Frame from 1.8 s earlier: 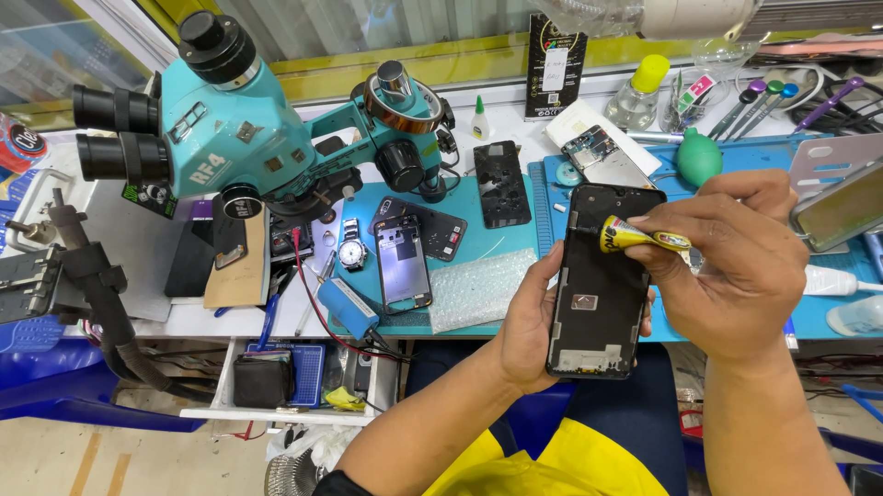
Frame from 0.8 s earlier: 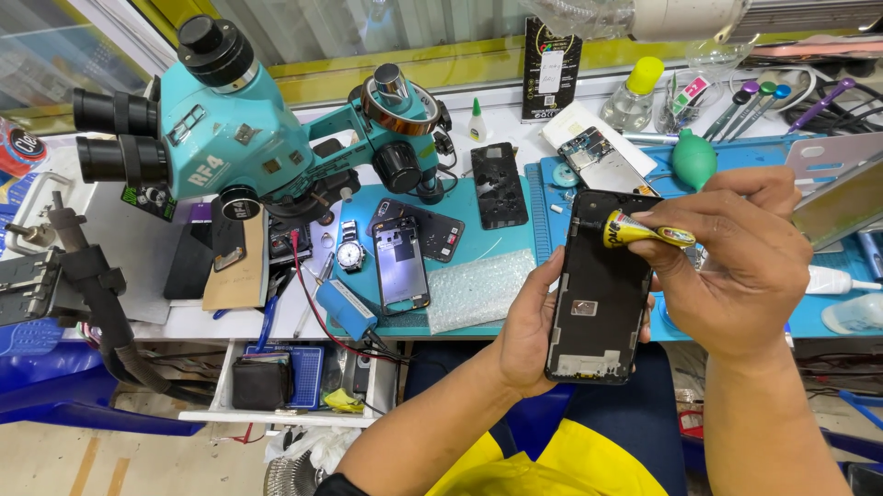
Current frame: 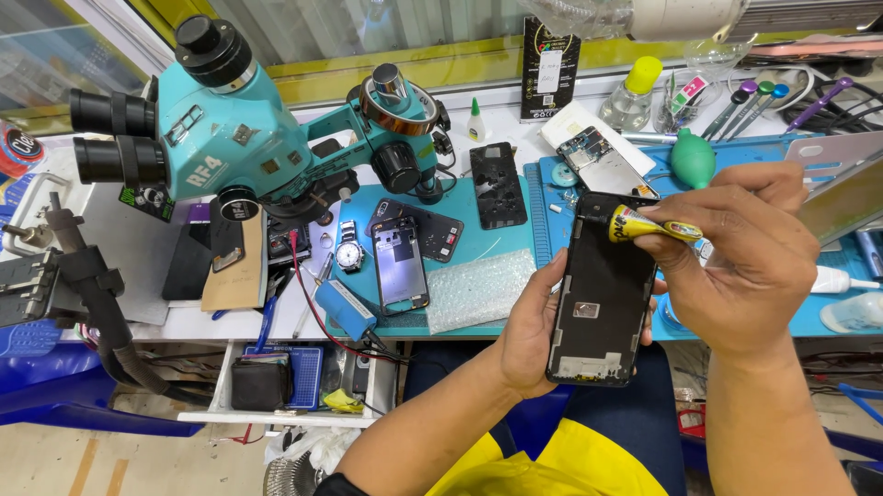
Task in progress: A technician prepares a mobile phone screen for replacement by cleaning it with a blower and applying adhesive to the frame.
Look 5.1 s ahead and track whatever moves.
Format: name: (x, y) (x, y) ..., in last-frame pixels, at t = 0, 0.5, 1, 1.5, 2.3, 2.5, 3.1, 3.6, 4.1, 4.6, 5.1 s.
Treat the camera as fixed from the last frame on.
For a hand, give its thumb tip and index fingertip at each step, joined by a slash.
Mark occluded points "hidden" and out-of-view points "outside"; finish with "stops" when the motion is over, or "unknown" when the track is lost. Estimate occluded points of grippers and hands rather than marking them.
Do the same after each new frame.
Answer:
black phone display frame: (603, 288) (603, 290) (604, 291) (605, 291) (606, 292) (606, 294) (605, 306) (606, 303) stops
yellow glue tube: (647, 227) (649, 222) (652, 219) (655, 216) (662, 211) (676, 207) (684, 194) (667, 203) (663, 207) stops
left hand: (564, 251)/(650, 272) (566, 250)/(653, 275) (567, 252)/(654, 274) (569, 253)/(654, 271) (570, 253)/(654, 267) (565, 254)/(655, 270) (566, 255)/(671, 303) (568, 253)/(669, 301) (563, 251)/(660, 279) (562, 251)/(657, 275) (564, 249)/(662, 289)
right hand: (641, 230)/(653, 219) (643, 227)/(656, 214) (643, 226)/(658, 209) (649, 217)/(661, 207) (654, 215)/(669, 202) (669, 213)/(684, 198) (680, 190)/(703, 185) (663, 199)/(685, 206) (659, 201)/(688, 215) (659, 200)/(682, 205) (652, 200)/(678, 206)

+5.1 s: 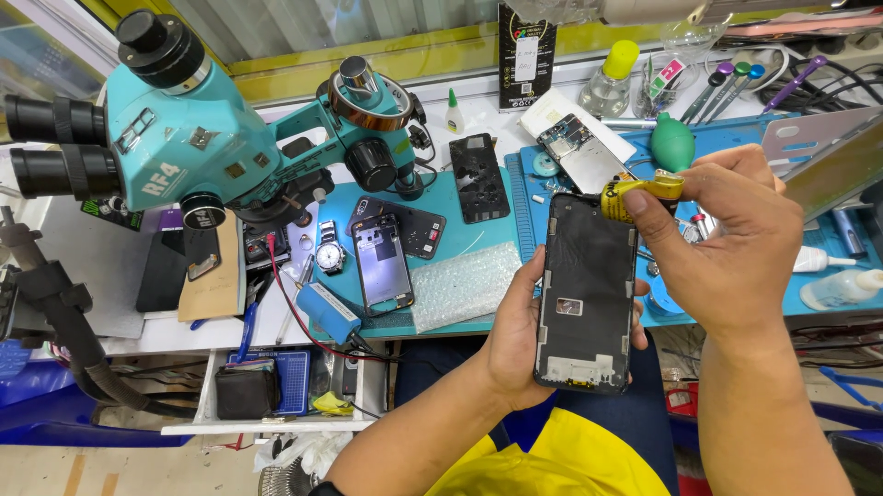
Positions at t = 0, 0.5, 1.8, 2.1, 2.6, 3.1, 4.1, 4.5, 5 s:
black phone display frame: (586, 292) (588, 293) (593, 217) (603, 232) (603, 255) (595, 256) (584, 229) (578, 240) (576, 243)
yellow glue tube: (636, 194) (630, 195) (733, 219) (785, 205) (758, 204) (761, 253) (635, 240) (622, 215) (619, 211)
left hand: (545, 243)/(644, 280) (550, 244)/(641, 268) (549, 181)/(651, 206) (559, 192)/(665, 228) (559, 212)/(665, 249) (550, 217)/(653, 248) (545, 236)/(615, 211) (546, 244)/(607, 218) (546, 250)/(601, 220)
right hand: (631, 189)/(658, 195) (626, 190)/(658, 208) (723, 222)/(741, 214) (779, 210)/(801, 202) (751, 202)/(773, 196) (763, 254)/(786, 253) (633, 244)/(640, 232) (623, 222)/(633, 209) (620, 217)/(630, 208)

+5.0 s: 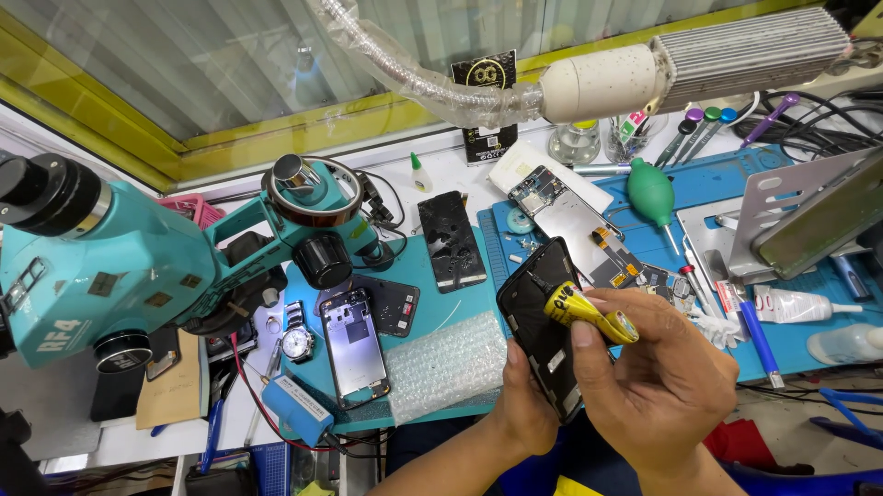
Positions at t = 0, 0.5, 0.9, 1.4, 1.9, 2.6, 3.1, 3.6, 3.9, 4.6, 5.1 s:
black phone display frame: (548, 328) (547, 328) (547, 328) (546, 329) (545, 329) (544, 331) (539, 343) (533, 355) (572, 366) (589, 381) (590, 383)
yellow glue tube: (585, 311) (585, 309) (585, 310) (583, 310) (581, 310) (574, 318) (492, 351) (675, 263) (744, 281) (685, 327) (679, 319)
left hand: (515, 343)/(574, 297) (514, 345)/(576, 298) (514, 343)/(577, 302) (513, 344)/(578, 303) (512, 344)/(574, 299) (514, 347)/(572, 304) (560, 390)/(581, 380) (477, 322)/(597, 336) (516, 322)/(643, 351) (531, 337)/(651, 363) (533, 337)/(639, 351)
right hand: (587, 320)/(598, 306) (587, 318)/(598, 303) (586, 318)/(597, 303) (583, 318)/(594, 304) (583, 315)/(592, 304) (580, 326)/(591, 308) (520, 368)/(494, 333) (674, 269)/(678, 252) (742, 292)/(767, 270) (691, 337)/(692, 313) (684, 328)/(686, 308)

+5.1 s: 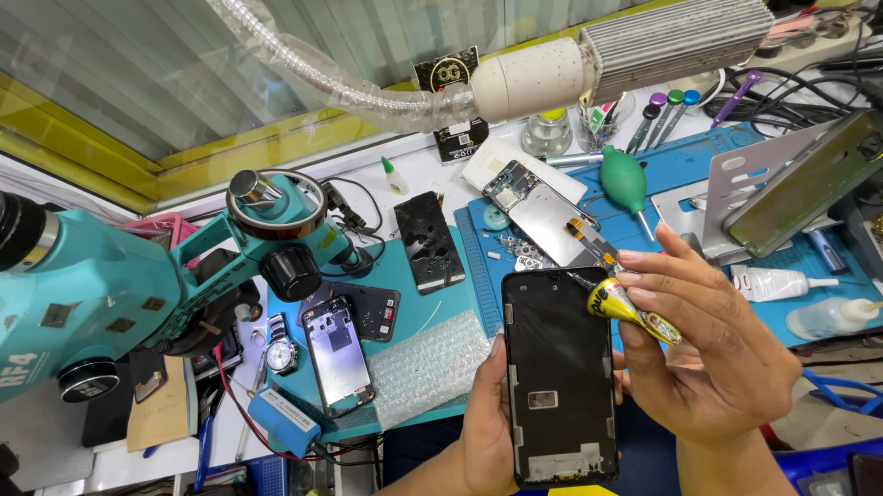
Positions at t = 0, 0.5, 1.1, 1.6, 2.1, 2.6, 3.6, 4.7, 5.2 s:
black phone display frame: (560, 376) (560, 376) (559, 376) (559, 377) (558, 377) (556, 377) (554, 377) (449, 373) (404, 367)
yellow glue tube: (626, 309) (623, 308) (621, 308) (621, 309) (621, 310) (621, 310) (612, 324) (511, 366) (474, 372)
left hand: (502, 334)/(608, 341) (503, 339)/(581, 339) (503, 338)/(582, 336) (501, 336)/(606, 341) (500, 338)/(603, 341) (496, 338)/(599, 337) (497, 338)/(584, 334) (399, 353)/(484, 344) (328, 355)/(455, 326)
right hand: (630, 318)/(633, 298) (625, 318)/(629, 297) (624, 318)/(629, 300) (622, 316)/(628, 298) (624, 316)/(626, 301) (626, 318)/(626, 301) (612, 339)/(616, 317) (514, 408)/(504, 393) (532, 286)/(531, 282)

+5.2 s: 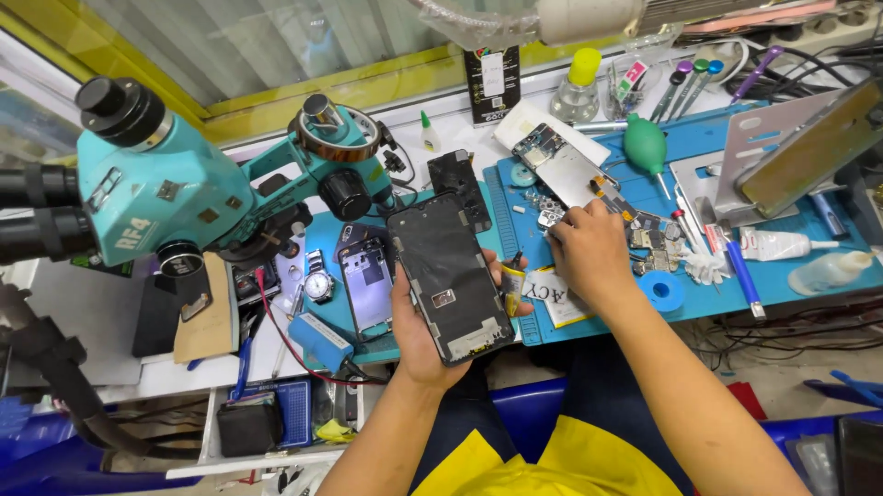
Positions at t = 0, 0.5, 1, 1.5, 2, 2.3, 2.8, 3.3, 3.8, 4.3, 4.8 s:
black phone display frame: (450, 278) (458, 271) (477, 272) (481, 272) (495, 246) (447, 232) (482, 248) (427, 236) (440, 231) stops
yellow glue tube: (512, 285) (523, 281) (544, 288) (548, 289) (555, 271) (509, 240) (551, 245) (631, 256) (605, 245) stops
small white wipe scrap: hidden (558, 219) (582, 248) (579, 254) (589, 238) hidden hidden hidden hidden hidden hidden
left hand: (385, 261)/(496, 247) (391, 254)/(504, 243) (413, 253)/(528, 247) (417, 253)/(531, 247) (449, 222)/(530, 217) (394, 224)/(484, 204) (425, 235)/(506, 210) (377, 255)/(441, 191) (388, 253)/(459, 182) (388, 253)/(469, 182) (388, 254)/(471, 181)
right hand: (556, 239)/(556, 235) (560, 215)/(558, 217) (591, 244)/(578, 238) (589, 248)/(579, 242) (598, 232)/(589, 230) (548, 253)/(544, 246) (555, 259)/(545, 251) (638, 271)/(640, 255) (610, 251)/(615, 232) (609, 249)/(612, 234) (606, 249)/(607, 235)

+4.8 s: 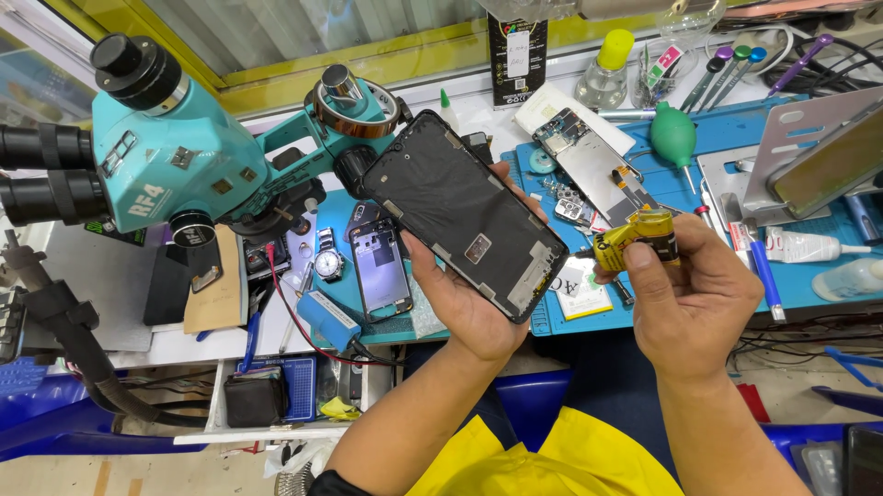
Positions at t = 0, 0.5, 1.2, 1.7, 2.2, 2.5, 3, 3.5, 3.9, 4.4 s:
yellow glue tube: (631, 242) (628, 247) (624, 250) (618, 254) (614, 260) (610, 265) (606, 271) (600, 276) (596, 280) (591, 287)
right hand: (636, 245)/(637, 230) (632, 250)/(634, 241) (629, 254)/(637, 245) (621, 257)/(627, 251) (617, 266)/(634, 249) (609, 266)/(616, 253) (609, 272)/(612, 255) (610, 282)/(625, 262) (607, 284)/(621, 271) (599, 290)/(612, 281)

